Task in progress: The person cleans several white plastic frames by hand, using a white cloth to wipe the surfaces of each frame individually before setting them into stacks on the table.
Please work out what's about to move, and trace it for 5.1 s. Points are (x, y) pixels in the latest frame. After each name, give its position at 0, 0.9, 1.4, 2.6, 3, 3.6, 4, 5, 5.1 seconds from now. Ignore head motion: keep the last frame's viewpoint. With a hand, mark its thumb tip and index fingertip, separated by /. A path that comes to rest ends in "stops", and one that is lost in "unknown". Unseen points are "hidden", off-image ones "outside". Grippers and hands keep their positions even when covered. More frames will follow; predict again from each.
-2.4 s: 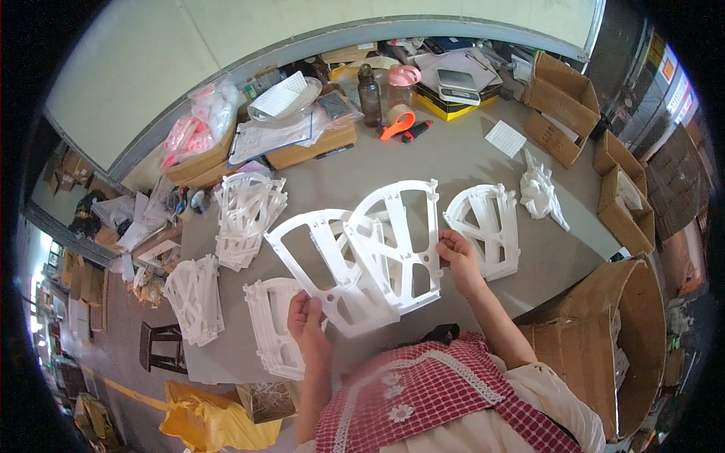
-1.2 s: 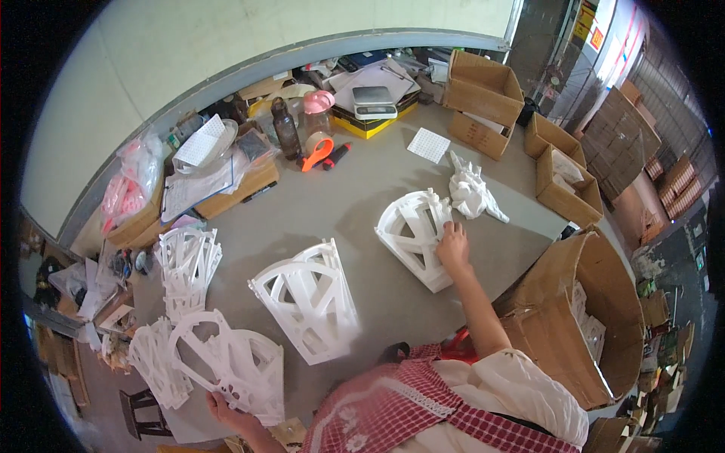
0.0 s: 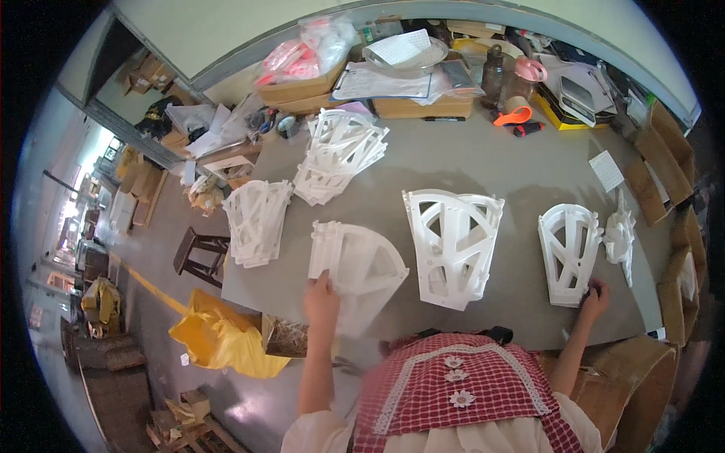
white plastic fan-shaped frame: (452, 241) (453, 233) (517, 204) (564, 246) (574, 251) (574, 251) (574, 251) hidden hidden
white plastic fan-shaped frame: hidden hidden (453, 238) (453, 238) (456, 237) (427, 234) (439, 231) (573, 252) (573, 252)
left hand: (329, 286)/(325, 275) (330, 276)/(321, 260) (344, 285)/(345, 270) (422, 260)/(410, 260) (412, 255)/(406, 257) (374, 253)/(384, 244) (380, 268)/(385, 258) (415, 256)/(405, 251) (415, 256)/(406, 248)
right hand: (594, 290)/(596, 280) (429, 260)/(439, 245) (537, 220)/(541, 218) (584, 267)/(587, 264) (593, 278)/(597, 273) (501, 270)/(496, 265) (485, 260)/(482, 261) (479, 251)/(487, 255) (479, 245)/(485, 249)

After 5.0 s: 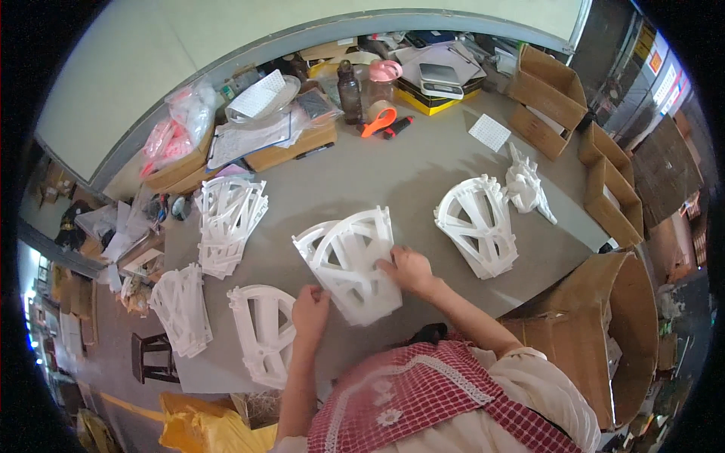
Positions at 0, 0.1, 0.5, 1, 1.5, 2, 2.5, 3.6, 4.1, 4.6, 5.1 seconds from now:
white plastic fan-shaped frame: (355, 260) (352, 261) (404, 245) (349, 267) (332, 262) (276, 329) (269, 329) stops
white plastic fan-shaped frame: hidden hidden (346, 272) (346, 272) (346, 272) (346, 272) (352, 261) (365, 259) (456, 208) (478, 220) (476, 218)
left hand: (327, 293)/(317, 291) (327, 292)/(317, 288) (333, 290)/(322, 284) (330, 284)/(319, 277) (322, 276)/(313, 272) (246, 336)/(246, 330) (283, 316)/(275, 299) (353, 316)/(338, 296) (344, 319)/(328, 299) (347, 313)/(332, 293) (346, 314)/(332, 297)
right hand: (385, 263)/(395, 262) (381, 258)/(390, 259) (389, 229)/(390, 231) (344, 288)/(338, 282) (404, 255)/(399, 235) (427, 255)/(423, 248) (324, 288)/(332, 275) (392, 263)/(401, 259) (477, 211)/(475, 212) (500, 221)/(508, 217) (500, 224)/(504, 226)

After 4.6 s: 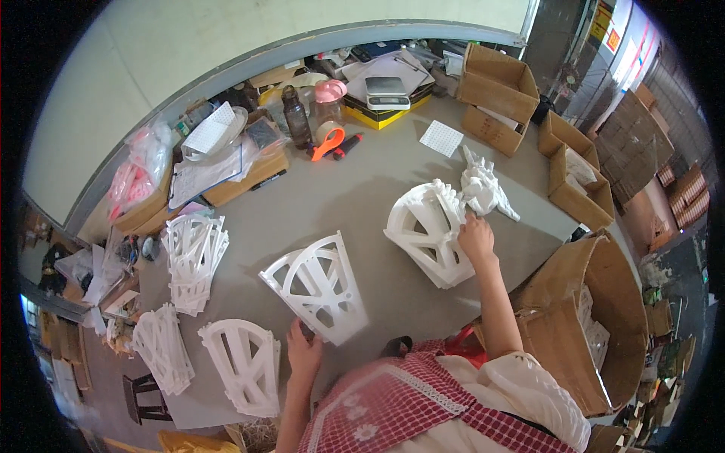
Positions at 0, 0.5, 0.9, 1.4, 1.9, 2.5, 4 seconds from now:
white plastic fan-shaped frame: (321, 287) (321, 287) (321, 287) (320, 285) (363, 265) (321, 295) (240, 350)
white plastic fan-shaped frame: hidden hidden hidden hidden (341, 310) (352, 297) (250, 362)
white plastic fan-shaped frame: hidden hidden hidden hidden (296, 289) (296, 289) (363, 228)
left hand: (318, 336)/(301, 318) (318, 337)/(302, 322) (318, 331)/(303, 320) (313, 323)/(301, 317) (312, 333)/(304, 322) (329, 330)/(319, 316) (234, 392)/(212, 382)
right hand: (460, 226)/(468, 221) (461, 229)/(465, 231) (458, 234)/(460, 228) (346, 281)/(355, 279) (331, 269)/(339, 271) (324, 311)/(315, 307) (401, 224)/(397, 207)

